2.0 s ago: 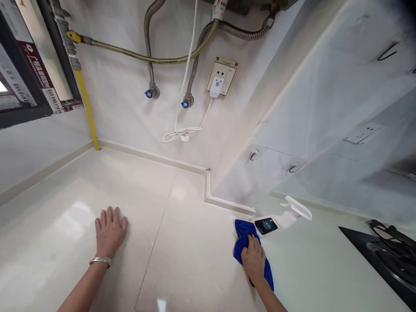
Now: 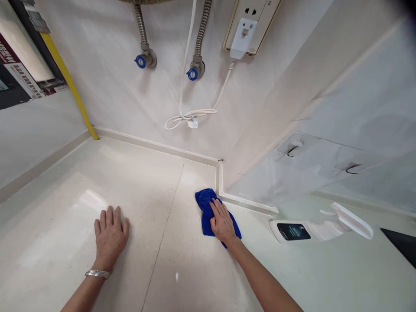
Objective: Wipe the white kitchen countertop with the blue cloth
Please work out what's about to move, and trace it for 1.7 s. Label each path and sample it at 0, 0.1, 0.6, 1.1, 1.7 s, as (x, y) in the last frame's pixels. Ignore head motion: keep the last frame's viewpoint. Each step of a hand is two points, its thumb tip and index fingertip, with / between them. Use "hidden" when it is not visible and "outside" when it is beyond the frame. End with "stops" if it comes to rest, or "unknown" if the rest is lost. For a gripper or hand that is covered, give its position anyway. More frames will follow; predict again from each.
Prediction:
blue cloth: (216, 216) (217, 216) (198, 203) (199, 182) (161, 199)
right hand: (216, 218)/(210, 201) (216, 219)/(210, 202) (196, 207)/(193, 191) (195, 183)/(198, 172) (157, 206)/(151, 192)

